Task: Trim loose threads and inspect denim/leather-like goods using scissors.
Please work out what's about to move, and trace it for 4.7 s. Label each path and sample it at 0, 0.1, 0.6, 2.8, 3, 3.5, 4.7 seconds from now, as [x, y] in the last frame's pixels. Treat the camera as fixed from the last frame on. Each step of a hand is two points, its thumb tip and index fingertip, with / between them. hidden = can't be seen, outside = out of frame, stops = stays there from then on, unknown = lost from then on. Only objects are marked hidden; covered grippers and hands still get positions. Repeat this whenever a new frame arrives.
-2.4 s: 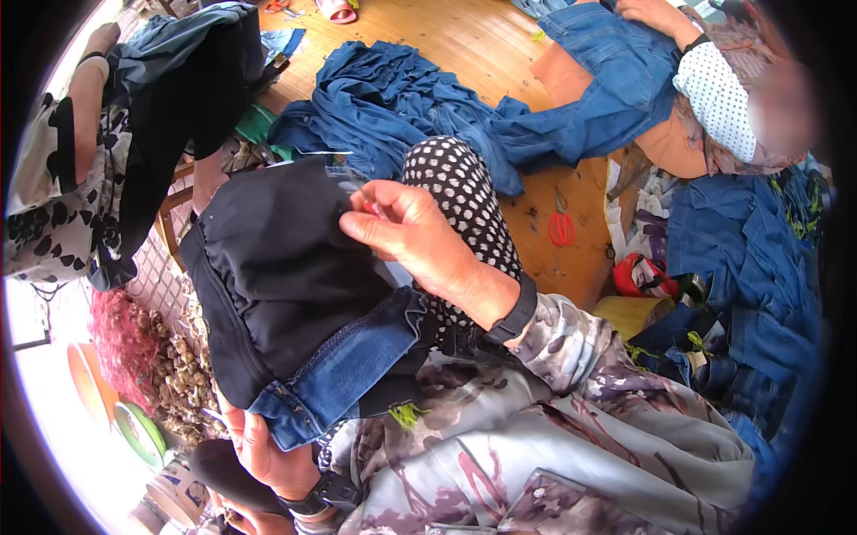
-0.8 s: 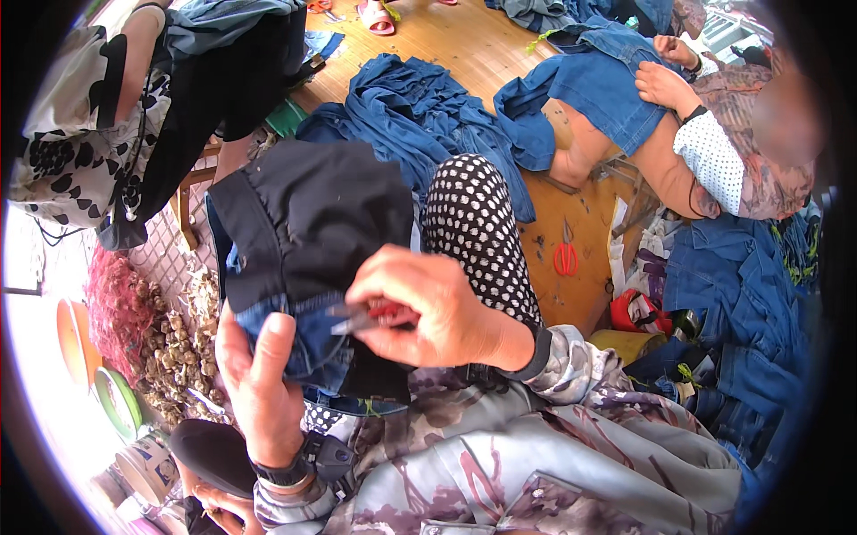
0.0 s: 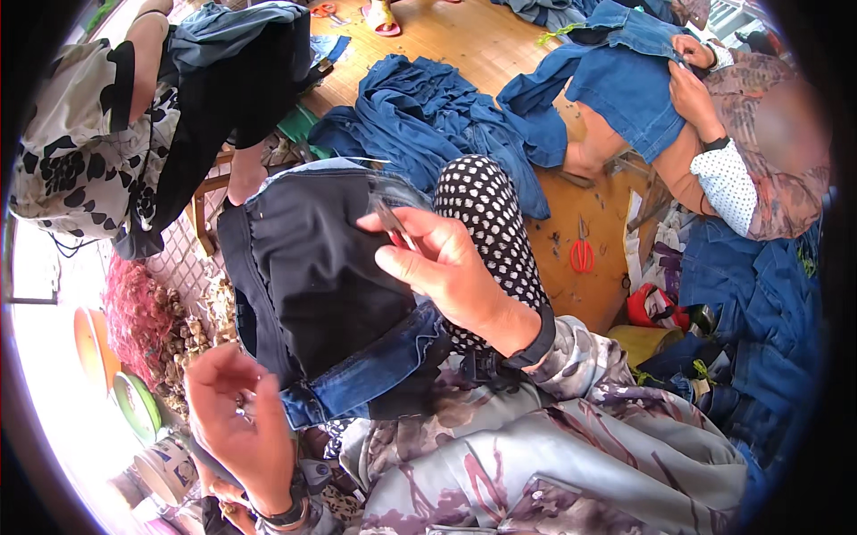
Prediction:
blue jeans with black lining: [328, 288] [330, 280] [343, 296] [331, 303] [329, 310] [324, 314] [337, 299]
red-handled thread snips: [398, 231] [392, 219] [371, 228] [457, 295] [387, 295] [336, 239] hidden
left hand: [275, 379]/[231, 342] [349, 358]/[305, 325] [292, 292]/[294, 282] [244, 256]/[265, 244] [249, 255]/[270, 241] [258, 255]/[275, 242] [319, 302]/[265, 263]
right hand: [380, 258]/[363, 229] [382, 247]/[357, 225] [353, 245]/[329, 217] [449, 302]/[436, 286] [363, 307]/[346, 276] [311, 267]/[300, 248] [306, 251]/[302, 228]

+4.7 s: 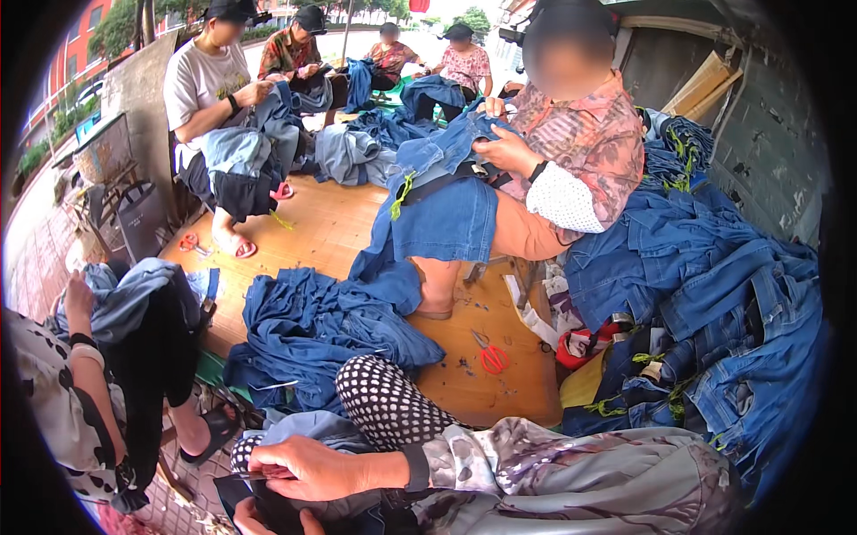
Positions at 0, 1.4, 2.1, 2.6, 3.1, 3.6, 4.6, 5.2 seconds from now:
blue jeans with black lining: [311, 506] [311, 509] [303, 522] [304, 524] [305, 522] [305, 519] [314, 516] [317, 510]
red-handled thread snips: hidden [277, 475] [287, 488] [292, 492] [293, 493] [294, 474] [270, 476] [345, 486]
left hand: [300, 512]/[249, 501] [263, 506]/[264, 493] [262, 506]/[272, 490] [263, 504]/[273, 489] [265, 505]/[276, 487] [264, 504]/[274, 489] [247, 506]/[258, 493] [254, 515]/[252, 492]
right hand: [271, 483]/[259, 469] [276, 494]/[266, 482] [291, 506]/[268, 485] [302, 504]/[279, 492] [301, 504]/[282, 493] [297, 497]/[283, 488] [275, 488]/[248, 473] [339, 495]/[317, 486]

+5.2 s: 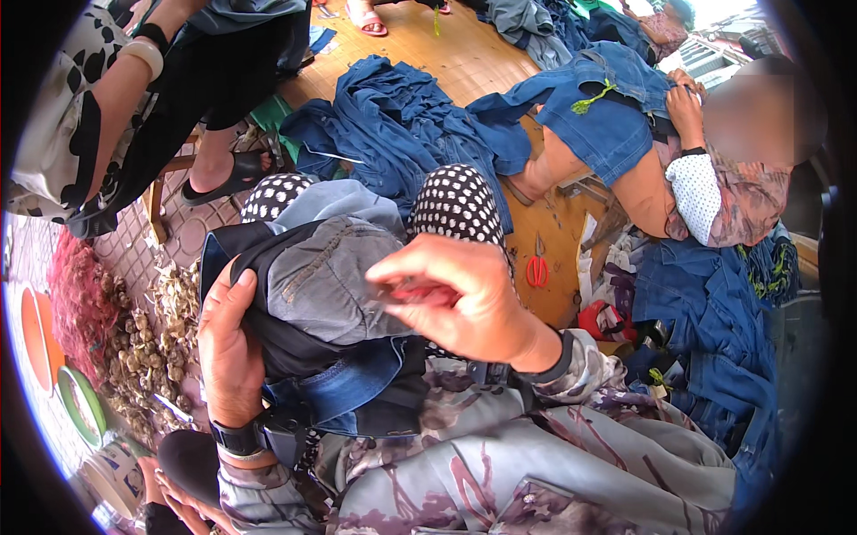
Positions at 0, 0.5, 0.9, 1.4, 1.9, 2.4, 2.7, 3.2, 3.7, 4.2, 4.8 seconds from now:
blue jeans with black lining: [332, 308] [332, 313] [319, 331] [324, 317] [336, 306] [403, 224] [398, 240] [387, 237] [393, 237] [398, 234] [381, 225]
red-handled thread snips: [412, 293] [500, 278] [353, 298] [372, 212] [384, 245] [359, 266] [347, 299] [344, 282] [344, 272] [350, 270] [358, 267]
left hand: [244, 276]/[262, 244] [238, 305]/[231, 272] [267, 361]/[248, 308] [234, 345]/[211, 311] [226, 342]/[223, 349] [225, 343]/[221, 332] [224, 313]/[206, 329] [326, 265]/[294, 256] [277, 253]/[243, 226] [317, 218]/[311, 199] [232, 305]/[203, 273]
right hand: [391, 301]/[377, 273] [469, 288]/[472, 266] [347, 322]/[339, 277] [342, 240]/[343, 222] [345, 262]/[352, 239] [334, 282]/[338, 256] [331, 300]/[317, 286] [336, 265]/[308, 267] [334, 277]/[306, 277] [345, 265]/[319, 264] [329, 295]/[323, 258]

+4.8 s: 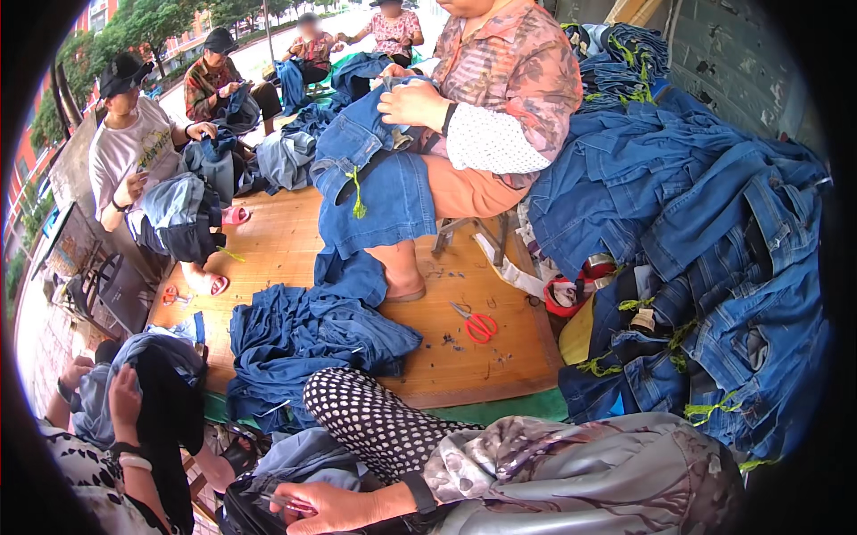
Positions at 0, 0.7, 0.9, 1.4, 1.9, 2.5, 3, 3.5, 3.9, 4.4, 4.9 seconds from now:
blue jeans with black lining: [288, 475] [299, 533] [296, 531] [281, 519] [279, 512] [286, 526] outside outside outside outside outside
red-handled thread snips: [295, 506] [280, 466] [273, 445] [274, 431] [316, 491] outside outside outside outside outside [288, 529]
left hand: outside outside outside outside/[206, 526] [204, 515]/[211, 505] outside/[227, 534] outside outside outside outside outside
right hand: [288, 530]/[277, 512] [274, 495]/[262, 481] [271, 476]/[260, 461] [268, 459]/[264, 452] [322, 506]/[300, 496] outside outside outside outside outside outside

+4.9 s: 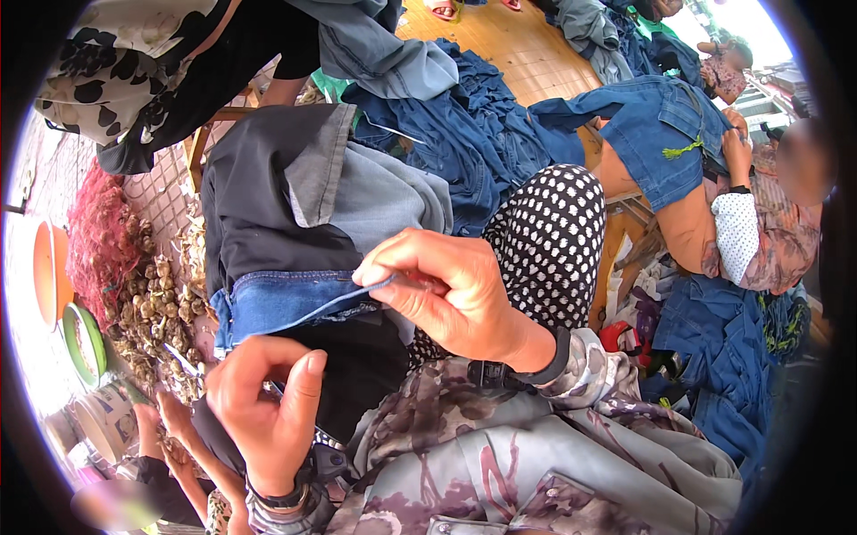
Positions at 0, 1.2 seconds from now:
red-handled thread snips: [422, 282] [371, 281]
left hand: [316, 349]/[307, 354] [272, 268]/[284, 269]
right hand: [372, 290]/[374, 279] [340, 291]/[336, 273]

